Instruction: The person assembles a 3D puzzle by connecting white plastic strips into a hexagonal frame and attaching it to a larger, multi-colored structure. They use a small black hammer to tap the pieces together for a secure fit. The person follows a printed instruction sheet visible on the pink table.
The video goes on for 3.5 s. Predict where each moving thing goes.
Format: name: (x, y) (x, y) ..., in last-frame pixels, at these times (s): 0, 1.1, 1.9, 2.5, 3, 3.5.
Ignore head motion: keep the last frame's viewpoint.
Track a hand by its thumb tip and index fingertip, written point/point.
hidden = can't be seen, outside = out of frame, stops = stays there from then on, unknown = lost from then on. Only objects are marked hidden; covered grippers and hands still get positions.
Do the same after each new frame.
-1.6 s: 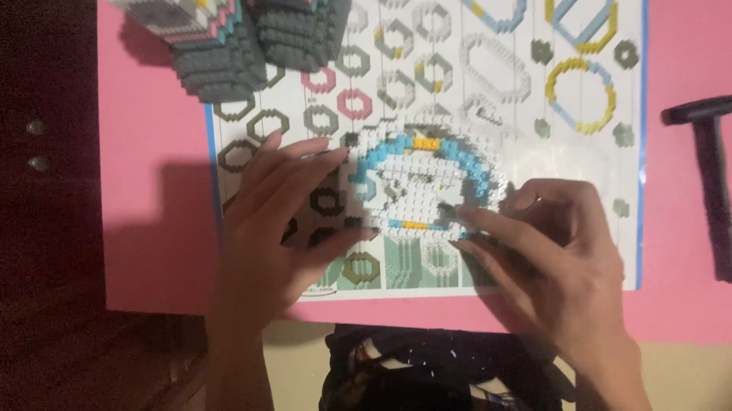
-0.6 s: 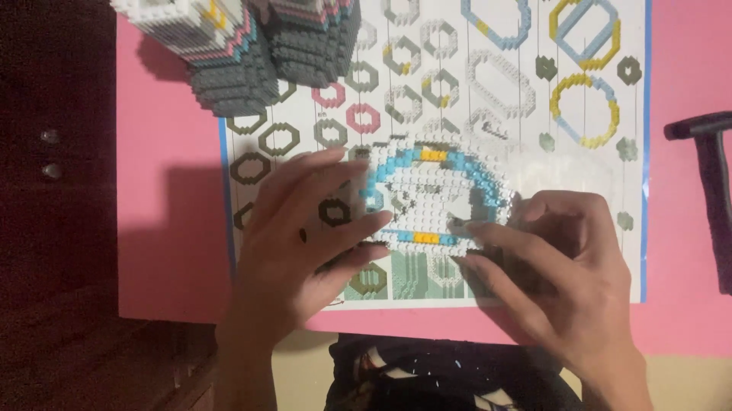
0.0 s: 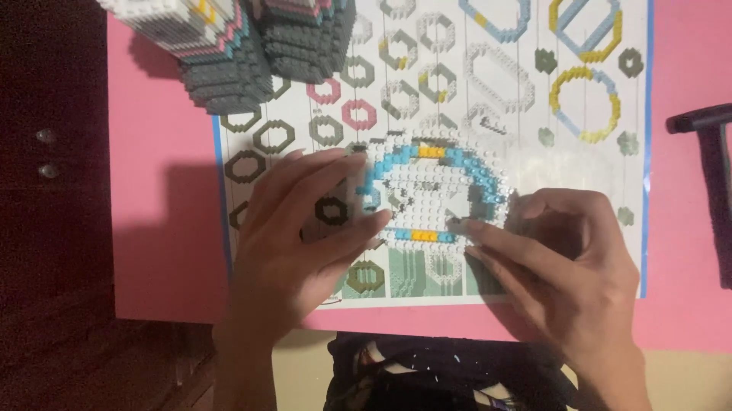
white, blue and yellow oval brick assembly: (431, 192) (431, 191) (412, 202) stops
left hand: (388, 227)/(387, 217) (380, 230)/(377, 220) (368, 243)/(383, 219) (341, 288)/(329, 241) (503, 359)/(498, 357) (554, 340)/(506, 371)
right hand: (478, 246)/(475, 222) (479, 237)/(500, 221) (438, 262)/(462, 239) (440, 282)/(445, 257) (479, 321)/(508, 363) (476, 316)/(498, 360)

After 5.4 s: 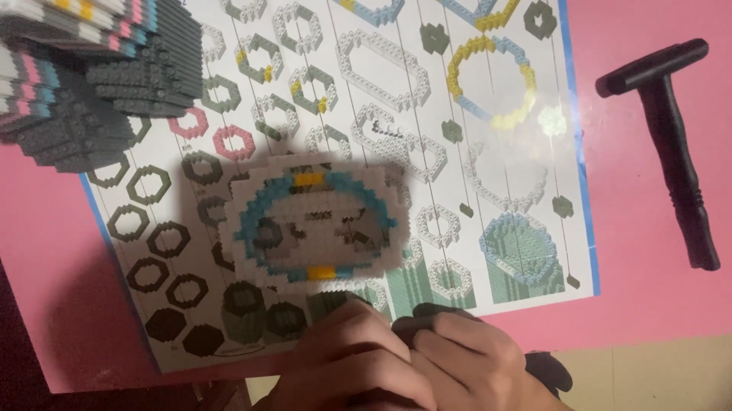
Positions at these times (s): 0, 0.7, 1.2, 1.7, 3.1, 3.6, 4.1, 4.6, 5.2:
left hand: (355, 305)/(312, 389) (365, 300)/(305, 378) (334, 312)/(306, 382) (300, 367)/(254, 334) (299, 350)/(239, 266) (310, 315)/(278, 257) (265, 282)/(268, 259) (264, 267)/(256, 224) (243, 304)/(283, 270)
right hand: (399, 350)/(432, 383) (399, 345)/(432, 385) (383, 338)/(419, 381) (359, 321)/(379, 284) (374, 310)/(382, 305) (366, 291)/(366, 276) (358, 291)/(358, 263) (347, 302)/(347, 284) (347, 310)/(338, 290)

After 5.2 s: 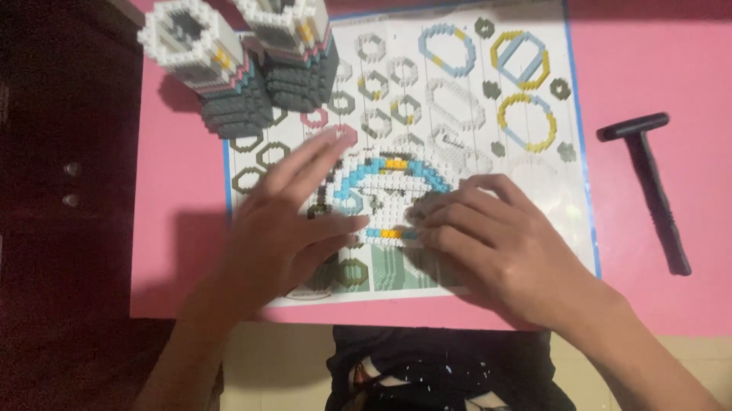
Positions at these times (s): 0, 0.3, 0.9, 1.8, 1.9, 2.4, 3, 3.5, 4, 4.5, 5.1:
white, blue and yellow oval brick assembly: (392, 199) (394, 197) (388, 197) (413, 212) (414, 209) (414, 217) (416, 217) (417, 205) (434, 213) (446, 201) (437, 230)
left hand: (361, 229)/(371, 227) (363, 263)/(365, 216) (317, 178)/(325, 172) (369, 237)/(352, 252) (370, 237)/(342, 214) (312, 204)/(352, 185) (384, 256)/(379, 206) (376, 238)/(362, 246) (387, 246)/(396, 230) (354, 217)/(349, 139) (414, 273)/(426, 254)
right hand: (414, 263)/(414, 242) (414, 252)/(421, 236) (418, 264)/(418, 237) (446, 267)/(458, 264) (433, 273)/(451, 259) (442, 266)/(459, 270) (435, 274)/(450, 262) (503, 259)/(553, 174) (499, 234)/(512, 241) (518, 212)/(495, 227) (498, 206)/(471, 220)

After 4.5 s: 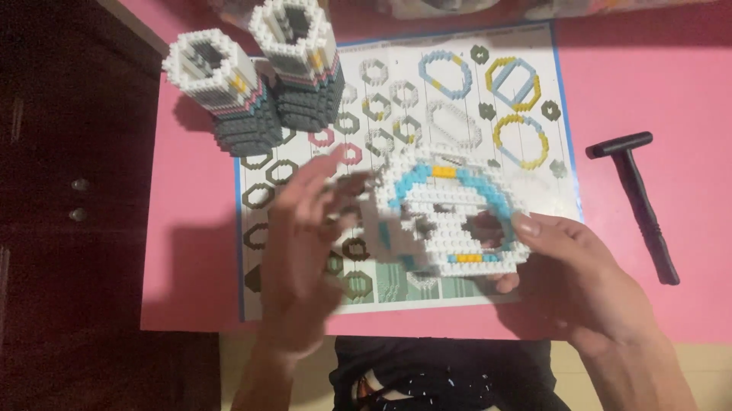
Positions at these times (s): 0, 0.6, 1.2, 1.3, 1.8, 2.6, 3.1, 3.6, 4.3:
white, blue and yellow oval brick assembly: (446, 217) (439, 245) (441, 239) (439, 236) (440, 225) (450, 217) (450, 216) (474, 226) (471, 242)
left hand: (363, 232)/(357, 160) (421, 283)/(432, 265) (416, 240)/(452, 257) (423, 250)/(440, 261) (430, 259)/(436, 240) (423, 209)/(421, 201) (408, 200)/(417, 210) (419, 275)/(372, 287) (427, 276)/(354, 297)
right hand: (513, 227)/(493, 241) (495, 222)/(469, 235) (492, 214)/(473, 220) (492, 214)/(473, 217) (503, 214)/(466, 222) (482, 268)/(473, 237) (479, 267)/(464, 233) (493, 282)/(487, 244) (496, 298)/(483, 257)

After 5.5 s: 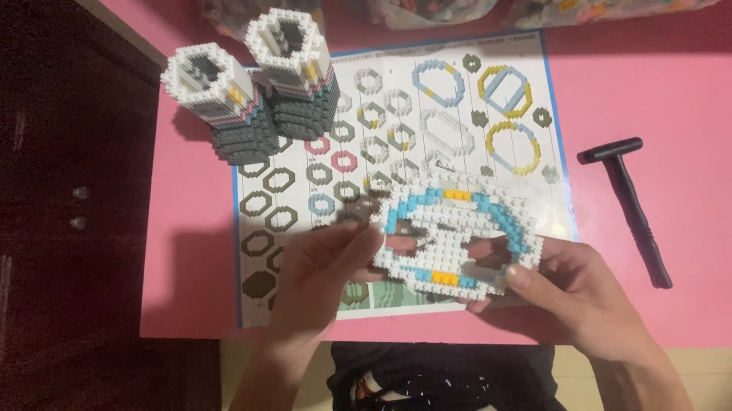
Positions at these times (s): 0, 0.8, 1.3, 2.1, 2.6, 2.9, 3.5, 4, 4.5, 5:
white, blue and yellow oval brick assembly: (455, 239) (448, 254) (445, 257) (511, 337) (513, 336) (518, 344) (519, 297) (506, 267) (492, 248) (482, 232)
left hand: (375, 237)/(397, 244) (376, 240)/(385, 252) (380, 245)/(367, 276) (446, 364)/(446, 329) (441, 364)/(446, 329) (444, 383)/(453, 348) (471, 336)/(402, 268) (449, 295)/(398, 252) (417, 259)/(407, 229) (412, 253)/(416, 272)
right hand: (506, 272)/(502, 285) (498, 274)/(471, 265) (494, 281)/(467, 267) (547, 318)/(514, 280) (525, 318)/(493, 279) (559, 361)/(493, 285) (544, 329)/(536, 276) (564, 324)/(545, 303) (546, 295)/(524, 278) (500, 288)/(504, 253)

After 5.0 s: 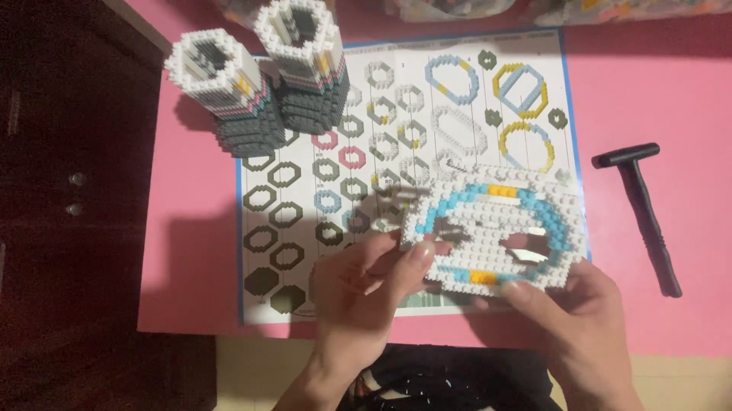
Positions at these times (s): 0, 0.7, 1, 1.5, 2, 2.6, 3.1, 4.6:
white, blue and yellow oval brick assembly: (493, 233) (493, 229) (530, 292) (516, 263) (467, 211) (486, 183) (499, 173) (453, 186)
small black hammer: (642, 209) (642, 209) (642, 209) (642, 209) (642, 209) (650, 210) (650, 212) (631, 291)
left hand: (423, 254)/(426, 273) (440, 278)/(415, 284) (455, 322)/(438, 282) (457, 299)/(436, 264) (415, 235)/(421, 251) (371, 189)/(388, 198) (402, 201)/(413, 186) (374, 223)/(376, 234)
right hand: (508, 290)/(512, 254) (482, 291)/(506, 242) (493, 320)/(518, 284) (490, 297)/(516, 264) (512, 252)/(474, 290) (653, 242)/(676, 254) (670, 257)/(688, 258) (617, 327)/(588, 336)

